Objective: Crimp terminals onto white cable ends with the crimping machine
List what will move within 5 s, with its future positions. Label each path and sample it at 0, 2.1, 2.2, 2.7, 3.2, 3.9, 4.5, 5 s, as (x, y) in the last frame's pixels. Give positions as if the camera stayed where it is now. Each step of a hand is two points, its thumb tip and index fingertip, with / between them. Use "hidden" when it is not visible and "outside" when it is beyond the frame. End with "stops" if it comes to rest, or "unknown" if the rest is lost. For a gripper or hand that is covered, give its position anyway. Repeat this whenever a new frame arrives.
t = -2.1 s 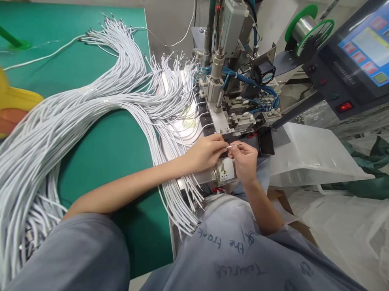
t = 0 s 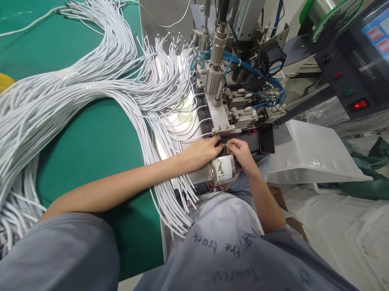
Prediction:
white cable: (222, 145) (197, 143) (197, 143) hidden hidden hidden hidden hidden
white cable: hidden (185, 160) (186, 162) (230, 145) (228, 147) (226, 147) (226, 147) (222, 146)
left hand: (214, 148)/(217, 147) (234, 194)/(236, 187) (234, 194)/(239, 187) (225, 148)/(231, 145) (225, 149)/(229, 150) (224, 149)/(227, 153) (223, 150)/(225, 152) (211, 148)/(217, 146)
right hand: (226, 144)/(227, 147) (216, 177)/(201, 188) (219, 179)/(205, 192) (230, 146)/(231, 142) (229, 145)/(228, 146) (231, 145)/(227, 146) (230, 145)/(227, 152) (227, 144)/(226, 146)

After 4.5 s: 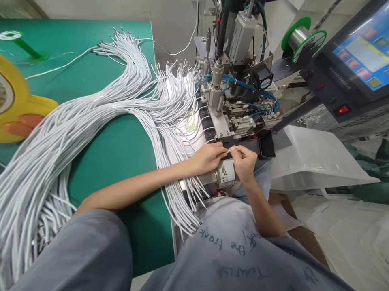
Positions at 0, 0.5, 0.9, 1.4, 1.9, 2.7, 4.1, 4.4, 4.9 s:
white cable: (229, 150) (225, 150) (226, 149) (226, 150) (226, 150) (223, 151) (206, 146) hidden hidden
white cable: hidden hidden hidden hidden hidden hidden (200, 163) (234, 158) (232, 153)
left hand: (225, 153)/(227, 156) (215, 153)/(220, 151) (215, 154)/(223, 151) (217, 153)/(222, 151) (217, 154)/(221, 151) (212, 157)/(211, 160) (239, 181)/(239, 177) (229, 157)/(234, 151) (228, 154)/(232, 157)
right hand: (232, 148)/(229, 155) (229, 149)/(228, 151) (228, 148)/(228, 151) (227, 147)/(229, 152) (226, 146)/(229, 152) (232, 149)/(227, 151) (217, 182)/(215, 179) (235, 158)/(238, 151) (234, 153)/(232, 154)

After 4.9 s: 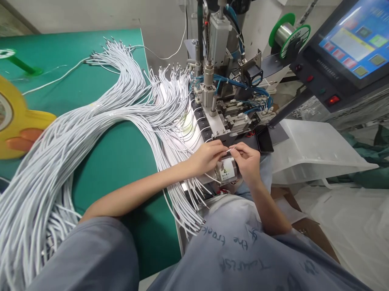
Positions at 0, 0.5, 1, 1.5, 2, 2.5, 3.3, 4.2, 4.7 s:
white cable: (229, 150) (228, 151) (228, 150) (226, 149) (223, 147) (223, 147) (210, 142) hidden hidden
left hand: (225, 152)/(229, 155) (226, 153)/(228, 157) (226, 152)/(228, 156) (225, 152)/(226, 154) (214, 151)/(217, 151) (214, 154)/(220, 150) (200, 148)/(203, 151) (226, 152)/(230, 152) (224, 150)/(223, 154)
right hand: (231, 150)/(229, 151) (228, 149)/(226, 151) (228, 149)/(225, 152) (229, 147)/(228, 154) (229, 146)/(227, 148) (225, 145)/(228, 150) (227, 165)/(226, 168) (228, 151)/(228, 152) (230, 149)/(228, 153)

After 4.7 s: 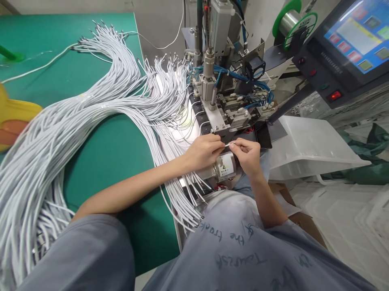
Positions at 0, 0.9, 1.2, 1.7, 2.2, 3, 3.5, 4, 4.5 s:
white cable: (227, 145) (224, 144) (222, 144) (222, 144) (219, 144) (201, 140) (201, 140) hidden hidden
white cable: hidden hidden hidden hidden hidden hidden (197, 151) (224, 147) (222, 140)
left hand: (224, 145)/(222, 150) (215, 149)/(215, 152) (211, 147)/(213, 150) (213, 148)/(219, 147) (206, 150)/(206, 155) (231, 167)/(226, 170) (235, 165)/(236, 160) (216, 148)/(219, 148) (218, 142)/(221, 143)
right hand: (229, 145)/(227, 148) (229, 143)/(226, 147) (226, 143)/(226, 145) (225, 142)/(226, 145) (223, 139)/(227, 145) unknown

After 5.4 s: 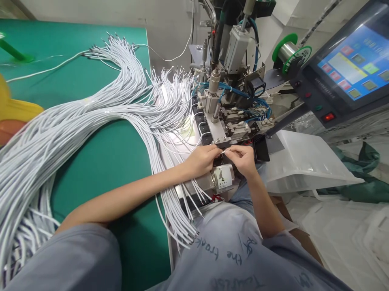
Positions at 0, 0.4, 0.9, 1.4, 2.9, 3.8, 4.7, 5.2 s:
white cable: (222, 152) (223, 152) (222, 151) (223, 153) (220, 156) (205, 149) hidden hidden
white cable: hidden hidden hidden hidden hidden (231, 167) (231, 158) (229, 157)
left hand: (216, 154)/(221, 155) (218, 153)/(221, 155) (216, 153)/(218, 155) (214, 157)/(216, 158) (207, 161)/(205, 165) (232, 169)/(229, 166) (222, 158)/(226, 163) (224, 158)/(224, 161)
right hand: (224, 152)/(223, 156) (224, 151)/(223, 155) (226, 150)/(227, 160) (229, 153)/(227, 157) (226, 151)/(229, 159) (228, 174)/(228, 171) (232, 159)/(230, 162) (231, 157)/(231, 166)

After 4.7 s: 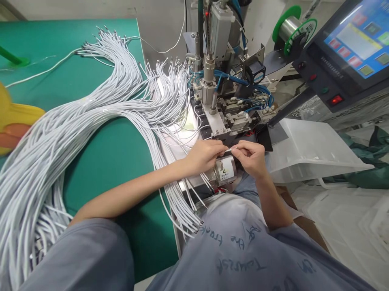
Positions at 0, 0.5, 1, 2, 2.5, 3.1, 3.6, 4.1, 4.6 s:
white cable: (230, 150) (228, 148) (223, 148) (222, 147) (218, 149) (218, 149) (213, 140) (201, 144) hidden
white cable: hidden hidden hidden hidden hidden (206, 177) (206, 174) (195, 157) (227, 144)
left hand: (221, 150)/(226, 154) (222, 149)/(223, 153) (218, 152)/(217, 155) (213, 152)/(219, 150) (204, 152)/(205, 157) (202, 152)/(204, 158) (207, 145)/(203, 152) (234, 169)/(236, 165) (220, 147)/(225, 145)
right hand: (231, 150)/(229, 153) (230, 148)/(231, 157) (229, 147)/(226, 151) (225, 144)/(228, 150) (238, 145)/(237, 153) (210, 185)/(210, 183) (212, 180)/(210, 181) (216, 171)/(208, 167) (227, 145)/(228, 140)

